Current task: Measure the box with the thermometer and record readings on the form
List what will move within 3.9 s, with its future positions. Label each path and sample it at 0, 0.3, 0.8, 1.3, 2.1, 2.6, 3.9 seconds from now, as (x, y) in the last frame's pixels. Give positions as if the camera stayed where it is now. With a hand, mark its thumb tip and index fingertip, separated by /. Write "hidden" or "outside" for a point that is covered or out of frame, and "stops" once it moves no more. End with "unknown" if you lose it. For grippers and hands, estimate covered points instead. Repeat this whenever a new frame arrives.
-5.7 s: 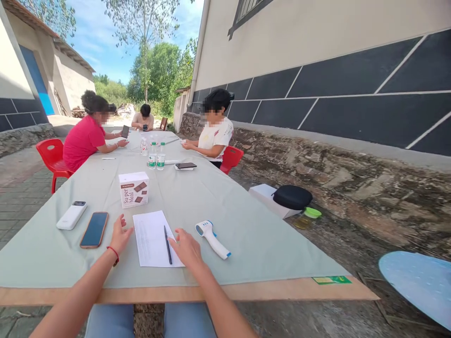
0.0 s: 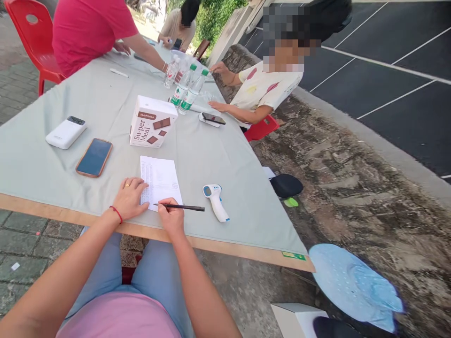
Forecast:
black pen: (180, 207) (175, 206) (174, 207) (174, 207) (176, 206) (175, 206) (171, 197)
right hand: (159, 205)/(158, 205) (157, 205)/(155, 206) (156, 206)/(155, 207) (157, 206)/(155, 206) (158, 205)/(157, 206) (158, 205)/(157, 206) (176, 188)/(169, 179)

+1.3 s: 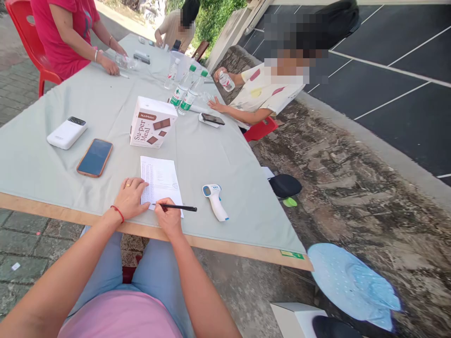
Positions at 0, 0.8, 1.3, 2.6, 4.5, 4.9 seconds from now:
white and brown Super Meal box: (153, 123) (153, 123) (153, 123) (153, 123) (155, 121) (151, 114)
white and blue infrared thermometer: (216, 202) (216, 202) (216, 202) (216, 202) (194, 179) (189, 183)
black pen: (175, 207) (177, 206) (175, 206) (171, 197) (171, 183) (171, 183)
right hand: (157, 205)/(156, 206) (159, 205)/(157, 206) (158, 205)/(157, 206) (176, 188)/(169, 179) (183, 183)/(179, 177) (179, 188)/(175, 182)

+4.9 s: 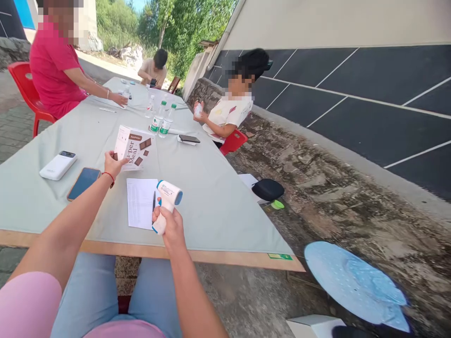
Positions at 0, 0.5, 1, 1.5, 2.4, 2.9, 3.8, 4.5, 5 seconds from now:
white and brown Super Meal box: (133, 148) (125, 180) (127, 180) (128, 180) (129, 181) (127, 160) (136, 157) stops
white and blue infrared thermometer: (166, 204) (146, 198) (138, 185) (140, 188) (139, 192) (183, 206) (187, 216) stops
black pen: (154, 205) (154, 205) (154, 205) (154, 205) (154, 205) (154, 205) (154, 205) (158, 213) (170, 216)
left hand: (129, 162)/(115, 155) (116, 188)/(114, 182) (121, 190)/(118, 181) (122, 192)/(118, 181) (122, 192)/(117, 180) (123, 173)/(112, 161) (123, 176)/(117, 167) (127, 206)/(130, 202) (133, 213)/(132, 205)
right hand: (160, 208)/(158, 204) (139, 202)/(137, 204) (132, 190)/(132, 195) (133, 191)/(133, 197) (130, 193)/(130, 194) (172, 209)/(171, 214) (180, 214)/(176, 217) (154, 211)/(158, 203) (166, 222)/(173, 208)

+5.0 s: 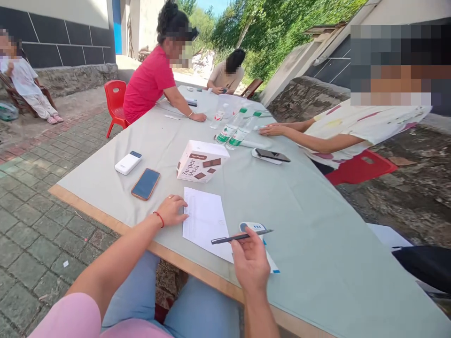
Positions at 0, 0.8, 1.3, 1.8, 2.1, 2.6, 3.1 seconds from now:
black pen: (241, 237) (238, 252) (231, 249) (226, 247) (227, 248) (228, 248) (231, 250)
left hand: (188, 217)/(188, 209) (193, 233)/(196, 203) stops
right hand: (234, 241)/(245, 228) (212, 240)/(211, 239) (206, 240)/(205, 241) stops

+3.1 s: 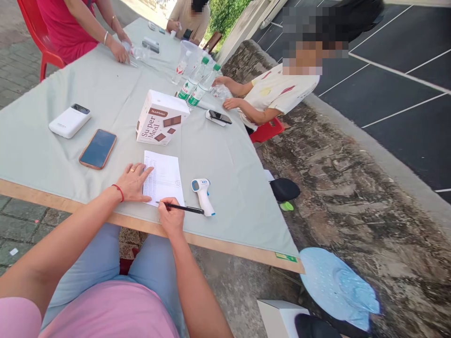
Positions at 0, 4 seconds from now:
white and brown Super Meal box: (161, 118) (176, 108)
white and blue infrared thermometer: (202, 195) (204, 185)
black pen: (180, 207) (172, 184)
right hand: (160, 203)/(159, 203) (195, 189)/(203, 185)

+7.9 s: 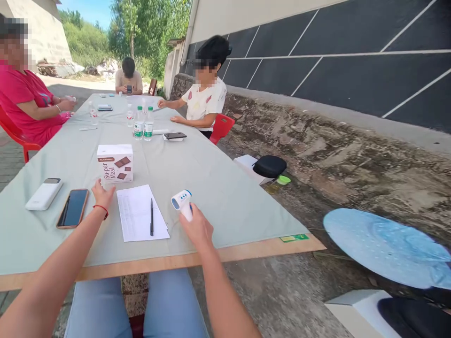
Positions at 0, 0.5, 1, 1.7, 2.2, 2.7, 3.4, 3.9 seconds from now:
white and blue infrared thermometer: (184, 206) (185, 219) stops
black pen: (151, 217) (151, 222) (159, 229) (162, 240) (155, 242) stops
right hand: (182, 214)/(186, 204) (154, 215)/(157, 208) (156, 221)/(158, 214) (148, 238)/(151, 237) (144, 242)/(145, 244) stops

